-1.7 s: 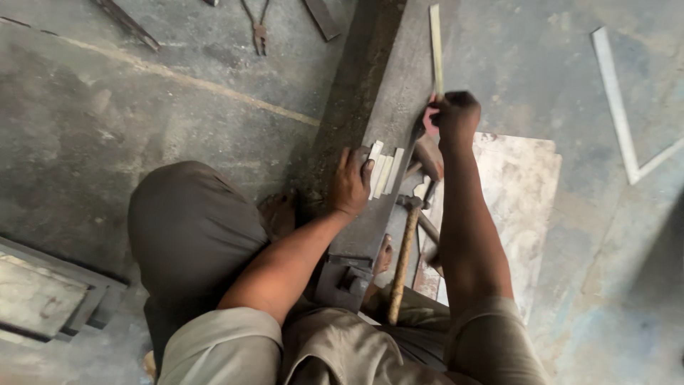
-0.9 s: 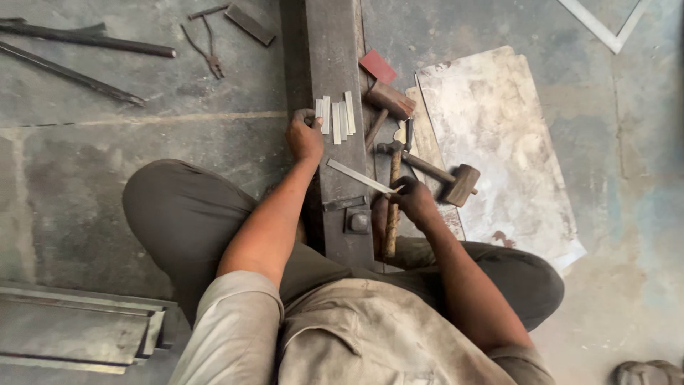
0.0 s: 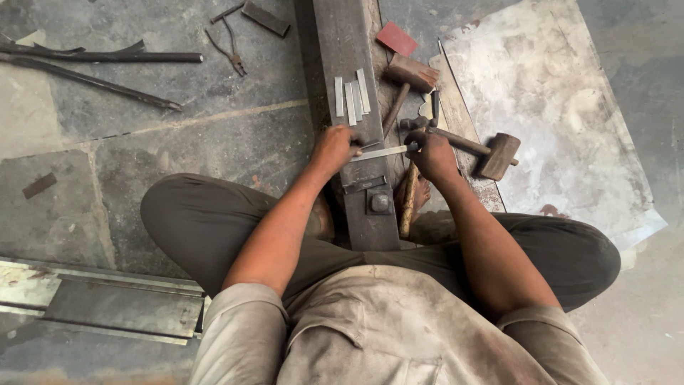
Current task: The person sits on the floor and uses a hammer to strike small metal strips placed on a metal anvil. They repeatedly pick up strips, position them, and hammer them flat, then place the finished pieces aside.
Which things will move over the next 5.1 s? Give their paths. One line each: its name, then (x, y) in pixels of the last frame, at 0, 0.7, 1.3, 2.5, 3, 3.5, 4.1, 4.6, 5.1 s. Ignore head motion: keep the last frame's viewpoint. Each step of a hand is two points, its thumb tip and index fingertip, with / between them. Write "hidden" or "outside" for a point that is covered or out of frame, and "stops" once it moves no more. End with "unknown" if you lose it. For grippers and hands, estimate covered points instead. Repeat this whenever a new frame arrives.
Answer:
ball-peen hammer with wooden handle: (410, 187) (410, 187) (410, 187) (410, 187) (410, 187) (410, 187) (428, 153) (495, 100) (441, 130)
short steel chisel: (364, 184) (364, 184) (364, 184) (375, 181) (355, 134) (356, 137) (364, 141) (373, 141) (366, 135)
left hand: (361, 151)/(361, 140) (349, 142)/(353, 133) (348, 148)/(351, 134) (365, 183)/(365, 174) (365, 141)/(363, 130) (368, 145)/(363, 137) (373, 147)/(369, 135) (376, 150)/(371, 131) (375, 141)/(370, 132)
right hand: (408, 151)/(409, 143) (406, 143)/(409, 132) (409, 146)/(412, 133) (408, 149)/(414, 130) (408, 151)/(414, 129) (429, 157)/(434, 150) (417, 163)/(425, 167) (467, 141)/(480, 140) (436, 167)/(443, 148)

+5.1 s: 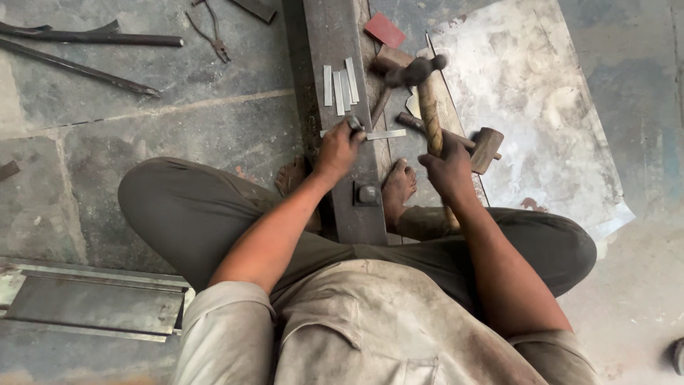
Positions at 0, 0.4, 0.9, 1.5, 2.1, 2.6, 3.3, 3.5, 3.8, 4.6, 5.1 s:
ball-peen hammer with wooden handle: (431, 120) (429, 111) (412, 114) (411, 118) (415, 112) (415, 115) (421, 133) (417, 138) (420, 134) (523, 170) (408, 135)
long metal strip: (371, 136) (371, 137) (365, 142) (362, 149) (366, 147) (370, 148) (356, 150) (357, 144) (360, 143) (370, 138) (374, 138)
short metal strip: hidden (353, 130) (378, 132) (376, 138) (379, 136) (383, 136) (329, 85) (336, 88) stops
short steel chisel: (355, 125) (341, 111) (371, 113) (371, 116) (375, 114) (378, 121) (305, 63) (317, 91) (334, 129) (359, 131) (360, 129)
left hand: (363, 131)/(358, 123) (344, 124)/(338, 111) (370, 133)/(368, 109) (372, 140)/(371, 109) (376, 137)/(377, 109) (379, 140)/(383, 109) (316, 53)/(323, 69) (330, 94)/(330, 94) (348, 140)/(346, 127) (356, 137)/(358, 118) (360, 135)/(360, 120)
right hand: (424, 158)/(431, 140) (408, 136)/(413, 126) (394, 143)/(399, 135) (391, 145)/(395, 139) (396, 141)/(399, 124) (397, 142)/(401, 139) (400, 150)/(404, 150) (396, 147)/(400, 147) (400, 145)/(407, 145) (586, 175)/(621, 167) (433, 164)/(438, 142)

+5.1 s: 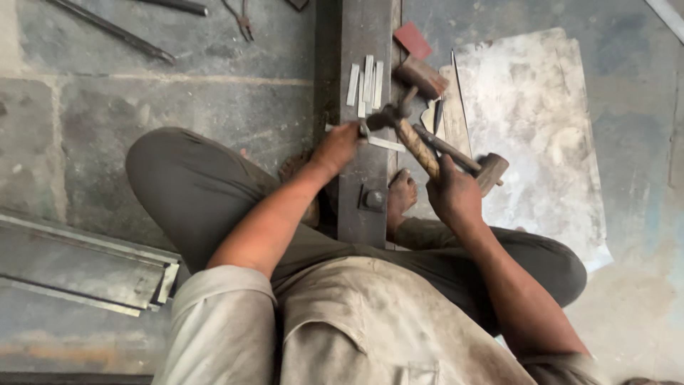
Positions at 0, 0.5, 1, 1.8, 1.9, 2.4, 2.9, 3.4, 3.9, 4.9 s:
ball-peen hammer with wooden handle: (415, 144) (552, 193) (414, 152) (532, 191) (556, 198) (576, 144) (424, 153) (441, 177) (438, 183) (432, 194)
long metal strip: (376, 141) (376, 140) (385, 144) (382, 145) (383, 146) (377, 138) (379, 140) (362, 134) (362, 138) (374, 150)
short steel chisel: (363, 130) (364, 128) (367, 131) (372, 135) (373, 136) (361, 120) (365, 129) (373, 160) (358, 180) (358, 180)
left hand: (363, 136)/(366, 121) (367, 137)/(367, 118) (367, 139)/(370, 125) (366, 142)/(373, 126) (365, 142)/(373, 127) (367, 133)/(366, 118) (362, 135)/(368, 121) (367, 166)/(362, 154) (336, 129)/(320, 125) (348, 151)/(337, 148)
right hand: (432, 177)/(440, 155) (614, 205)/(643, 221) (442, 175)/(442, 165) (610, 235)/(642, 241) (526, 193)/(539, 187) (494, 165)/(525, 172) (450, 170)/(453, 159) (430, 191)/(432, 192) (396, 146)/(402, 142) (405, 140)/(397, 147)

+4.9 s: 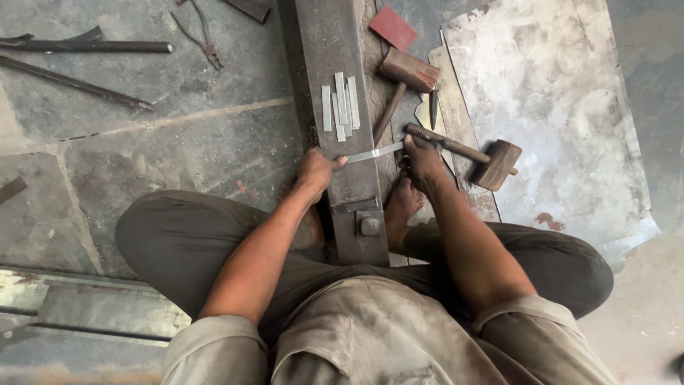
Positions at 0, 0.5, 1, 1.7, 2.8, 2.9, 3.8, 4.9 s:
long metal strip: (373, 154) (367, 140) (409, 129) (410, 160) (400, 145) (401, 137) (397, 137) (343, 100)
short metal strip: hidden hidden hidden hidden hidden hidden (343, 108) (337, 125)
left hand: (346, 161)/(335, 158) (351, 143)/(325, 130) (390, 134)/(396, 137) (383, 157)/(375, 153) (384, 154)/(388, 154) (383, 142)/(381, 137) (343, 117)/(339, 112) (338, 118)/(330, 111)
right hand: (406, 136)/(399, 145) (374, 129)/(368, 141) (434, 112)/(433, 135) (439, 147)/(438, 159) (431, 127)/(420, 138) (441, 129)/(441, 137) (419, 131)/(416, 141) (358, 110)/(361, 105)

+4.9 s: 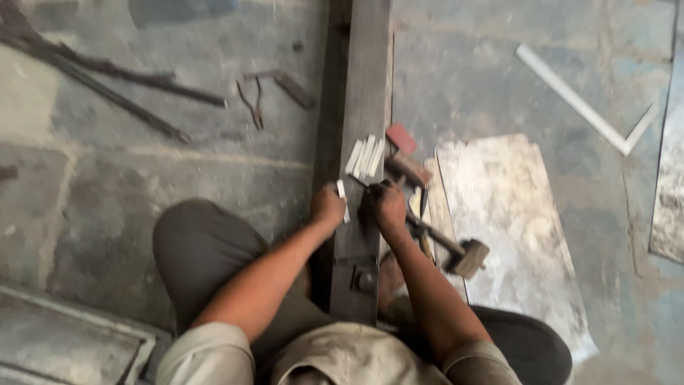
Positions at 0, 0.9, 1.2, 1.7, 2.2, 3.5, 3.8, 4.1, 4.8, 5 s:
ball-peen hammer with wooden handle: (424, 244) (433, 250) (466, 211) (427, 246) (413, 268) (380, 225) (399, 209) (431, 217) (399, 200) (396, 206)
long metal strip: (358, 181) (372, 199) stops
short metal strip: (343, 201) (353, 218) (353, 213) (357, 211) (355, 215) (352, 221) (352, 227) stops
left hand: (345, 196)/(338, 189) (348, 216)/(331, 219) (351, 214)/(327, 204) (347, 211)/(332, 216) (354, 219)/(331, 206) (359, 230)/(340, 226) (375, 217)/(332, 193) (376, 214)/(329, 185) stops
right hand: (367, 192)/(369, 189) (415, 257)/(417, 261) (429, 210)/(440, 195) (367, 235)/(367, 240) (366, 258)/(359, 243) (394, 247)/(399, 238) (404, 235)/(416, 218) (417, 229)/(423, 220) (406, 232)/(413, 218) (408, 236)/(413, 221)

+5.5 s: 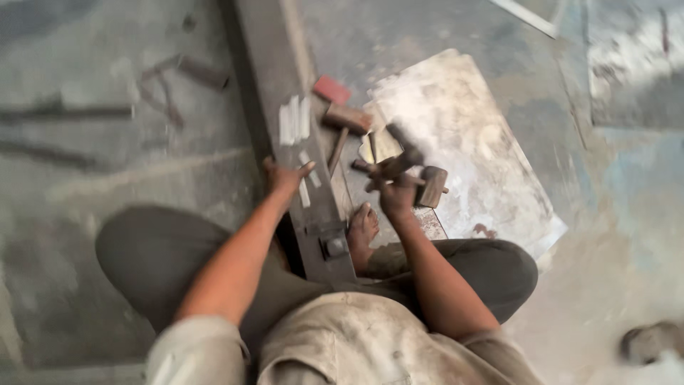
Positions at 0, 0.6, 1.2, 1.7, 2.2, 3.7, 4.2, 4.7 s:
ball-peen hammer with wooden handle: (398, 166) (530, 154) (449, 279) (556, 358) (639, 303) (386, 224) stops
black tapered steel punch: (373, 145) (373, 145) (373, 145) (373, 145) (373, 145) (373, 139) (345, 101) (263, 194)
left hand: (314, 163)/(267, 155) (328, 133)/(309, 121) (374, 136)/(362, 124) (395, 144)/(382, 129) (386, 132)/(375, 115) (223, 122)/(190, 101) (281, 155)/(263, 143) (279, 184)/(280, 192)
right hand: (374, 169)/(378, 168) (497, 164)/(497, 175) (435, 256)/(444, 253) (573, 315)/(572, 299) outside/(678, 296) (357, 160)/(366, 152) (352, 116)/(351, 115) (360, 223)/(358, 193)

